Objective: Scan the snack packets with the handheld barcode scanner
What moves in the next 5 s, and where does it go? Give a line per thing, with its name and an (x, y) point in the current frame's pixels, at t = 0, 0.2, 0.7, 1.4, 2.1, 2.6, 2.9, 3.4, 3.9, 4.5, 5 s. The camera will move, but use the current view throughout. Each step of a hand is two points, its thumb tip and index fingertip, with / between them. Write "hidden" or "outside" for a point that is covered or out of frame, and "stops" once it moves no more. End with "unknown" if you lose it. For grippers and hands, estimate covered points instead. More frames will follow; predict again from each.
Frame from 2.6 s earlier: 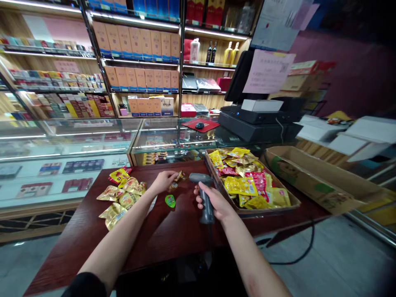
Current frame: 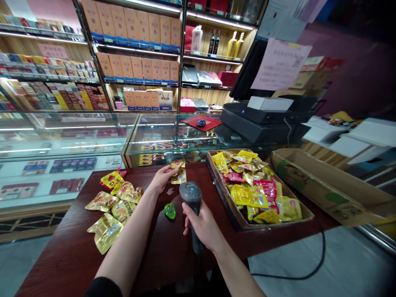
gray handheld barcode scanner: (193, 211) (193, 211) (194, 211) (270, 183) (330, 181) (310, 184) (248, 190) (193, 200) (211, 201) (225, 203) (224, 204)
small gold snack packet: (179, 172) (179, 173) (179, 172) (215, 164) (266, 162) hidden hidden hidden hidden hidden hidden
small gold snack packet: (130, 192) (130, 192) (130, 192) (130, 192) (130, 192) (130, 192) (130, 192) (130, 192) (177, 195) (195, 193) (192, 176)
yellow snack packet: (113, 181) (113, 181) (113, 181) (113, 181) (113, 181) (113, 181) (113, 181) (115, 179) (162, 179) (175, 174) (176, 179)
small gold snack packet: (101, 202) (101, 202) (101, 202) (101, 202) (101, 202) (101, 202) (101, 202) (101, 202) (144, 194) (162, 188) hidden
gold snack packet: (106, 231) (106, 231) (106, 231) (106, 231) (106, 231) (106, 231) (106, 231) (106, 231) (160, 227) (169, 218) (169, 218)
yellow-gold printed snack packet: (123, 211) (123, 211) (123, 211) (123, 211) (123, 211) (123, 211) (123, 211) (123, 211) (172, 215) (183, 209) (183, 209)
small green snack pack: (170, 211) (170, 211) (170, 211) (170, 211) (170, 211) (170, 211) (170, 211) (170, 211) (185, 211) (199, 208) (199, 208)
left hand: (179, 170)/(179, 167) (180, 170)/(179, 167) (180, 171)/(180, 167) (216, 160)/(214, 158) (275, 153)/(267, 152) (257, 156)/(248, 152) (194, 169)/(191, 163) (127, 178)/(123, 174) (172, 180)/(167, 178) (193, 189)/(194, 183) (191, 176)/(192, 178)
right hand: (185, 205)/(186, 203) (185, 204)/(185, 203) (185, 204)/(186, 203) (267, 168)/(256, 175) (330, 166)/(317, 170) (307, 169)/(294, 174) (244, 176)/(237, 180) (188, 186)/(184, 192) (205, 187)/(200, 192) (221, 189)/(216, 193) (219, 190)/(214, 195)

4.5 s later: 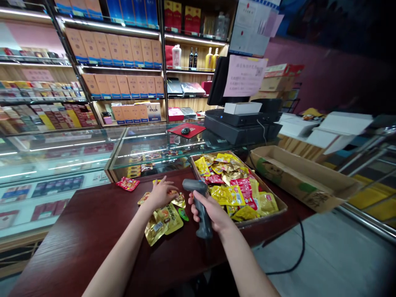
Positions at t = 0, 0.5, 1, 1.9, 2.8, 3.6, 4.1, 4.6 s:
gray handheld barcode scanner: (200, 205) (198, 207) (191, 211) (177, 218) (175, 215) (180, 214) (235, 188) (254, 190)
small gold snack packet: (178, 200) (174, 183) (166, 177) (163, 175) (160, 174) (162, 174) (209, 163) (224, 165)
left hand: (177, 195)/(178, 189) (172, 183)/(175, 185) (167, 176)/(170, 175) (165, 173)/(168, 171) (164, 173)/(167, 169) (167, 173)/(169, 170) (204, 160)/(204, 159) (218, 153)/(214, 150)
right hand: (194, 192)/(193, 197) (192, 194)/(190, 199) (182, 199)/(184, 206) (164, 208)/(169, 213) (162, 206)/(168, 210) (168, 205)/(173, 208) (224, 176)/(224, 186) (243, 176)/(241, 186)

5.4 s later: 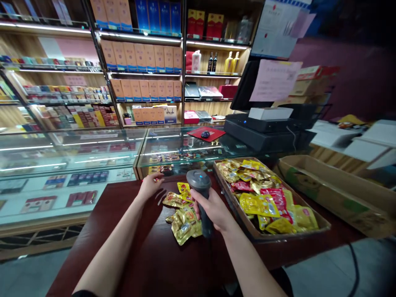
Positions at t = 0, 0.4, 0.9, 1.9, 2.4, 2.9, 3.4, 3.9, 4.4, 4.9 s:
gray handheld barcode scanner: (202, 198) (200, 200) (210, 224) (208, 265) (216, 288) (210, 277) (207, 267) (266, 207) (295, 180) (264, 182)
red snack packet: (158, 178) (166, 190) (172, 200) (161, 198) (182, 190) (186, 191) (184, 193) (207, 184) (238, 171) (227, 181)
left hand: (164, 180)/(164, 176) (170, 194)/(167, 190) (178, 204)/(172, 200) (164, 208)/(166, 209) (184, 194)/(186, 195) (189, 196)/(189, 194) (188, 197)/(188, 195) (210, 188)/(210, 188) (245, 167)/(241, 167) (221, 162)/(217, 160)
right hand: (191, 190)/(195, 195) (189, 192)/(193, 198) (199, 220)/(201, 220) (196, 255)/(196, 251) (203, 283)/(201, 268) (198, 271)/(196, 258) (195, 260)/(194, 252) (263, 196)/(258, 198) (291, 170)/(287, 172) (260, 172)/(256, 173)

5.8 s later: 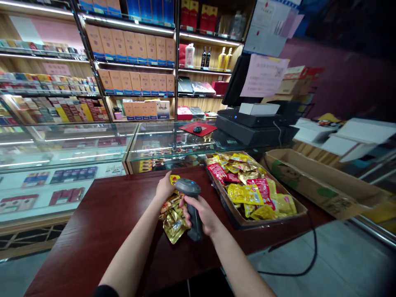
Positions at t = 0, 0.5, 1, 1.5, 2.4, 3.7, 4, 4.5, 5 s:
gray handheld barcode scanner: (192, 205) (192, 204) (189, 204) (182, 215) (180, 217) (265, 177) (272, 180) (222, 191) (197, 213)
yellow snack packet: (174, 179) (171, 176) (171, 173) (170, 176) (171, 178) (241, 158) (248, 161) hidden hidden
left hand: (178, 185)/(172, 172) (171, 175)/(173, 170) (171, 168)/(175, 169) (172, 174)/(172, 173) (173, 175)/(172, 176) (236, 154)/(227, 154) (239, 152)/(230, 149) (191, 179)/(187, 174) (180, 209)/(180, 197)
right hand: (186, 196)/(183, 204) (185, 195)/(184, 202) (181, 197)/(182, 203) (172, 211)/(176, 210) (169, 213)/(173, 211) (258, 164)/(254, 174) (266, 166)/(260, 174) (213, 182)/(213, 189) (186, 206)/(190, 208)

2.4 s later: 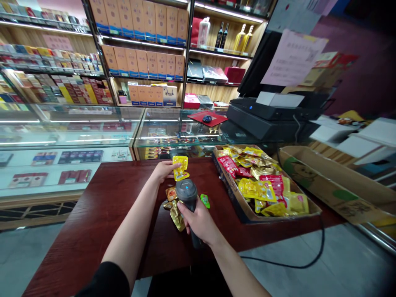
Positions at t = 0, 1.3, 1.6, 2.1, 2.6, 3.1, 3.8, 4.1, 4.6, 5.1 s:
gray handheld barcode scanner: (189, 207) (290, 175) (297, 179) (239, 186) (209, 205) (212, 209) (204, 221) stops
yellow snack packet: (181, 167) (262, 151) (271, 156) hidden hidden hidden hidden hidden hidden hidden
small gold snack packet: (171, 193) (171, 193) (171, 193) (171, 193) (181, 189) (175, 177) (179, 175) stops
left hand: (183, 165)/(180, 165) (254, 147)/(242, 147) (258, 145)/(247, 142) (202, 170)/(197, 165) (188, 198)/(188, 187) (183, 175)/(182, 173) stops
right hand: (179, 202)/(182, 201) (284, 160)/(275, 170) (293, 163)/(282, 170) (231, 176)/(228, 182) (198, 197)/(201, 200) (201, 202)/(203, 204) (193, 213)/(194, 213) stops

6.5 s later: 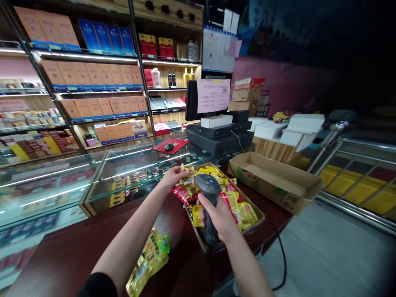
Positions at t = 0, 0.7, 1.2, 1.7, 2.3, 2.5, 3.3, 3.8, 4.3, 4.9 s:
gray handheld barcode scanner: (209, 205) (185, 217) (151, 237) (147, 239) (151, 234) (151, 237) (150, 238) (150, 240) (156, 237) (163, 233)
gold snack packet: (137, 276) (137, 276) (136, 273) (140, 253) (140, 205) (140, 203) (140, 199) (139, 200) (140, 200) (152, 199)
left hand: (191, 172)/(188, 171) (168, 190)/(167, 185) (136, 266)/(140, 242) (134, 261)/(139, 231) (139, 210)/(142, 195) (137, 203)/(144, 190) (138, 195)/(139, 193) (139, 196)/(139, 193) (139, 196)/(139, 193) (152, 194)/(152, 192)
right hand: (200, 194)/(200, 202) (173, 210)/(177, 215) (139, 236)/(146, 236) (135, 237)/(141, 234) (138, 234)/(146, 231) (138, 236)/(146, 233) (138, 238)/(145, 235) (137, 239)/(144, 237) unknown

